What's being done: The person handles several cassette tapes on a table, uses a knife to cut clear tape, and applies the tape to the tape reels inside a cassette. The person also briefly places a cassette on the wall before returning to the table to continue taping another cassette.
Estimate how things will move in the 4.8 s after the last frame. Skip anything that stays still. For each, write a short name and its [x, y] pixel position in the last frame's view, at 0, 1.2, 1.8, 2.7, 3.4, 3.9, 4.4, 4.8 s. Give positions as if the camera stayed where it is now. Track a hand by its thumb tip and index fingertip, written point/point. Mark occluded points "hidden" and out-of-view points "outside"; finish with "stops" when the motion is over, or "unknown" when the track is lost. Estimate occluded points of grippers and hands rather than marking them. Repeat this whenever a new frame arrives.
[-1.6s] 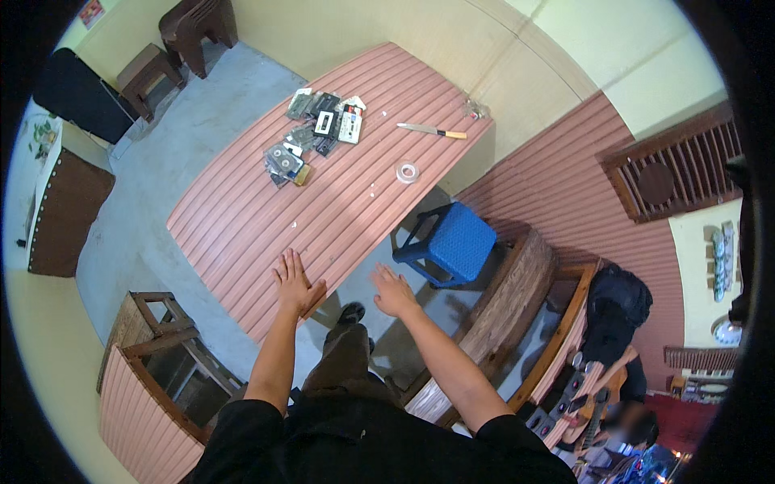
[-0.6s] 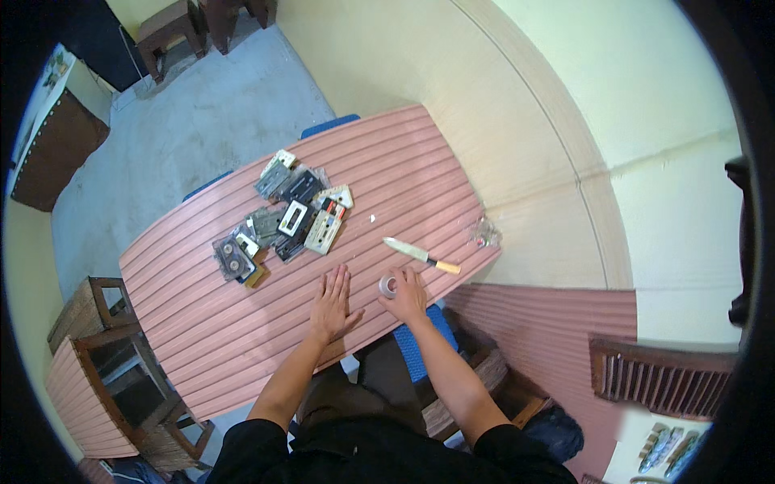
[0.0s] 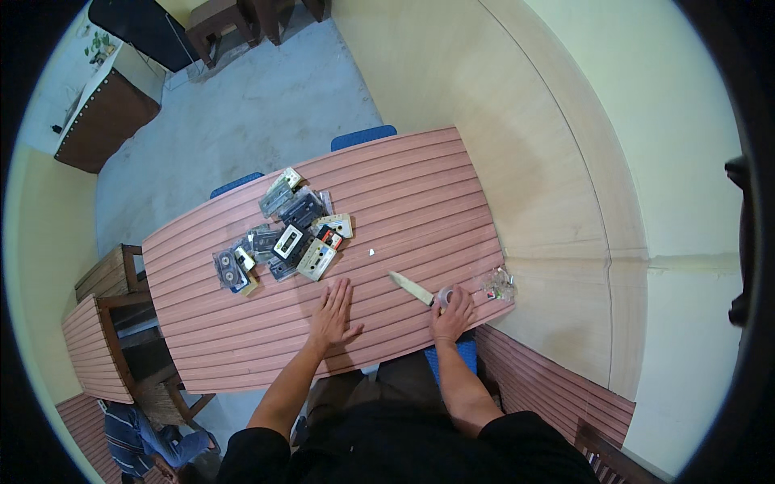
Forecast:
roll of clear tape: [446, 298] [456, 296] [464, 300] stops
left hand: [365, 322]/[350, 283] [386, 308]/[377, 268] [422, 269]/[402, 229] [401, 285]/[402, 261] [397, 275]/[388, 248] [396, 277]/[393, 258] stops
right hand: [435, 299]/[456, 285] [444, 292]/[468, 284] [456, 292]/[476, 289] stops

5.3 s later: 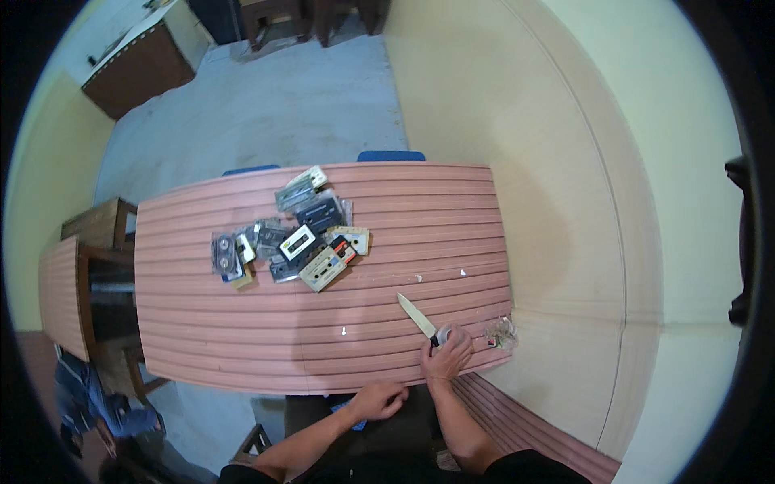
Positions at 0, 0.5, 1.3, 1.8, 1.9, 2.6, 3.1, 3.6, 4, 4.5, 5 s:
roll of clear tape: [446, 335] [417, 306] [419, 308] [416, 306] [415, 304] [428, 302] [416, 255] [415, 248] [413, 266] stops
white cassette with blue label: [322, 269] [322, 269] [322, 269] [322, 269] [322, 269] [326, 261] [352, 299] [357, 292] [355, 296] stops
blue plastic stool: [354, 419] hidden hidden hidden [336, 371] hidden hidden hidden hidden hidden [363, 406]
right hand: [428, 339]/[454, 324] [411, 315]/[426, 295] [412, 313]/[424, 294] [407, 312]/[420, 293] [406, 310]/[419, 292] [415, 302]/[429, 298] [407, 257]/[425, 249] [407, 253]/[424, 241] [384, 270]/[391, 257] [365, 314]/[370, 275] [362, 320]/[365, 287]

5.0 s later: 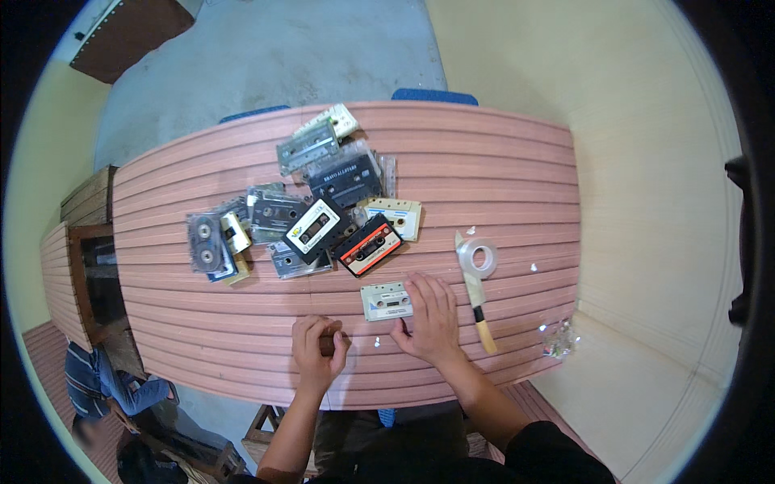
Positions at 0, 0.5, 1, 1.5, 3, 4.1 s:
white cassette with blue label: [389, 300] [389, 300] [389, 300] [389, 300] [385, 322] [396, 320]
left hand: [339, 334]/[331, 323] [334, 325]/[324, 316] [332, 326]/[322, 315] [333, 326]/[324, 316] [373, 323]/[375, 276] [385, 319]/[381, 280]
right hand: [399, 320]/[408, 281] [392, 316]/[398, 282] [387, 318]/[393, 282] [387, 317]/[393, 283] [467, 273]/[465, 255] [420, 302]/[415, 287]

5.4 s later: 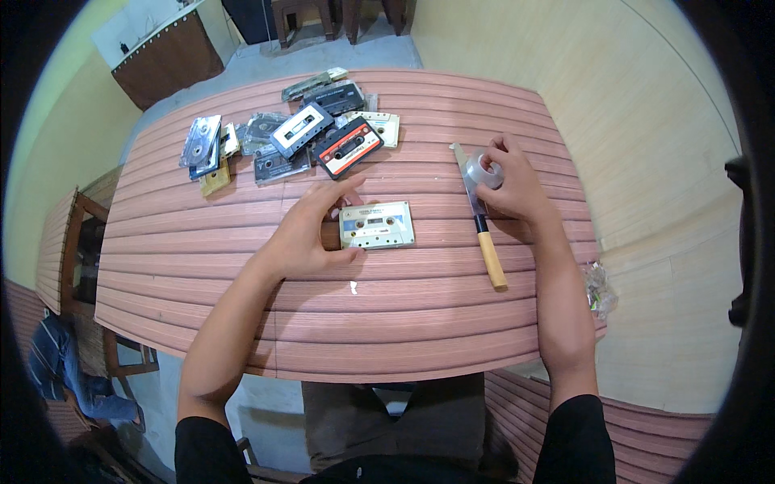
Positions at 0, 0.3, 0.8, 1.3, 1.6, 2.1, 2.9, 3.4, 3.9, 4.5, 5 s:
roll of clear tape: [486, 171] [444, 160] [417, 177] [407, 181] [412, 183] [404, 185] [412, 188] [414, 194] [449, 198] [434, 199] [432, 199]
white cassette with blue label: [377, 225] [390, 240] [390, 240] [390, 240] [390, 240] [390, 240] [390, 240] [390, 240] [391, 238] [384, 243] [384, 243]
left hand: [356, 255]/[362, 178] [362, 267]/[372, 191] [418, 217]/[406, 143] [410, 211]/[406, 151] [416, 219]/[411, 153] [417, 210]/[391, 140] [401, 196]/[400, 177] [399, 189]/[399, 178] [407, 270]/[415, 190] [403, 216]/[405, 204] [402, 201]/[407, 192]
right hand: [479, 185]/[487, 168] [450, 180]/[455, 162] [417, 210]/[423, 187] [417, 217]/[408, 189] [411, 214]/[402, 193] [416, 223]/[407, 191] [411, 219]/[409, 195] [411, 218]/[419, 172] [433, 224]/[436, 179] [430, 193]/[426, 188] [425, 196]/[426, 187]

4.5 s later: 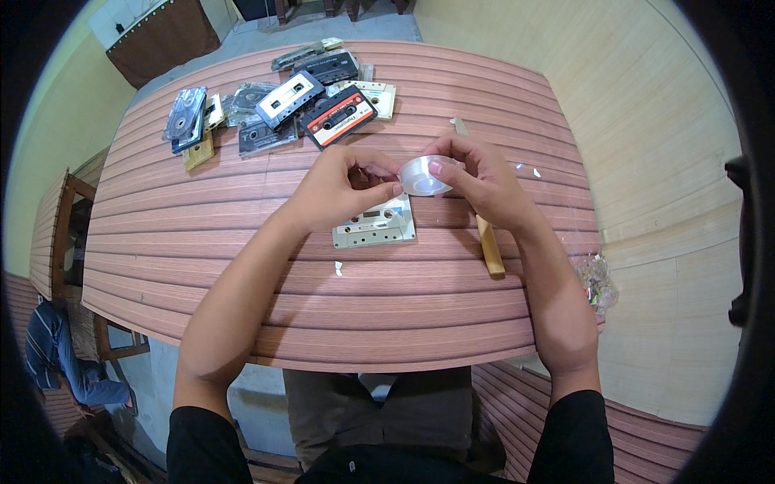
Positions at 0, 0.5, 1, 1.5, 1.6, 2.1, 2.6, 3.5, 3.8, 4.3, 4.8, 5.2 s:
roll of clear tape: [430, 175] [428, 175] [429, 173] [438, 183] [436, 184] [437, 188] [433, 187] [436, 192] [437, 196] [438, 189] [437, 188] [446, 194]
left hand: [396, 192]/[398, 180] [395, 176]/[401, 167] [395, 176]/[394, 169] [388, 189]/[391, 184] [387, 189]/[390, 185] [386, 193]/[390, 187] stops
right hand: [425, 168]/[421, 163] [420, 171]/[421, 162] [417, 174]/[422, 159] [417, 194]/[415, 168] [417, 194]/[414, 168] [424, 198]/[414, 173] [423, 201]/[411, 176] [425, 202]/[413, 182] [424, 204]/[415, 189] [425, 200]/[416, 187] [420, 196]/[407, 182] [430, 203]/[419, 192]

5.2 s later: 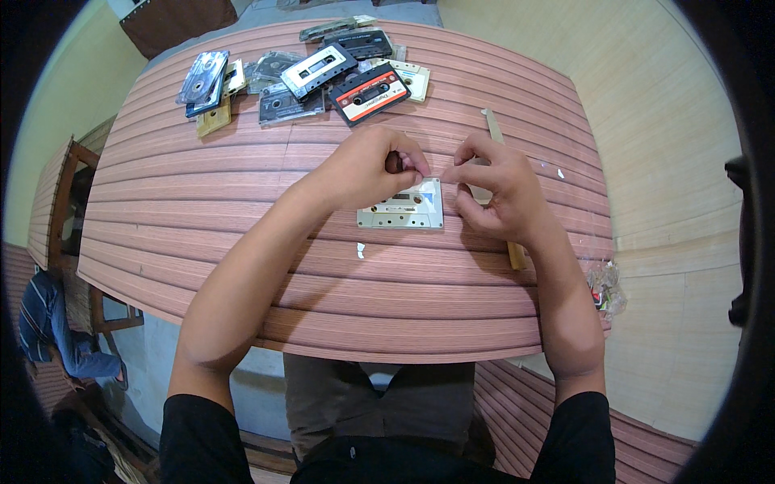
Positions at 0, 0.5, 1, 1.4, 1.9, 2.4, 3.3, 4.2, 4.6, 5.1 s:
roll of clear tape: [475, 184] hidden hidden hidden hidden [415, 376] [406, 378] [399, 376] [411, 370] [412, 377]
white cassette with blue label: [401, 203] [401, 203] [401, 203] [414, 214] [420, 287] [408, 293] [404, 296] [400, 306] [406, 303] [414, 303]
knife with wooden handle: [505, 185] [505, 185] [505, 185] [505, 185] [505, 185] [505, 185] [505, 185] [505, 185] [505, 185] [555, 332]
left hand: [415, 182]/[422, 174] [415, 181]/[426, 176] [425, 183]/[418, 174] [425, 203]/[437, 194] [429, 307]/[436, 293] [420, 329]/[424, 310] [388, 375]/[376, 357] [396, 374]/[371, 347] [411, 370]/[394, 320] [413, 382]/[401, 320]
right hand: [458, 192]/[447, 179] [453, 196]/[455, 191] [457, 200]/[453, 190] [454, 228]/[456, 218] [434, 357]/[438, 341] [405, 378]/[413, 362] [408, 386]/[418, 381] [447, 387]/[453, 372] [506, 236]/[521, 202] [592, 355]/[593, 325]

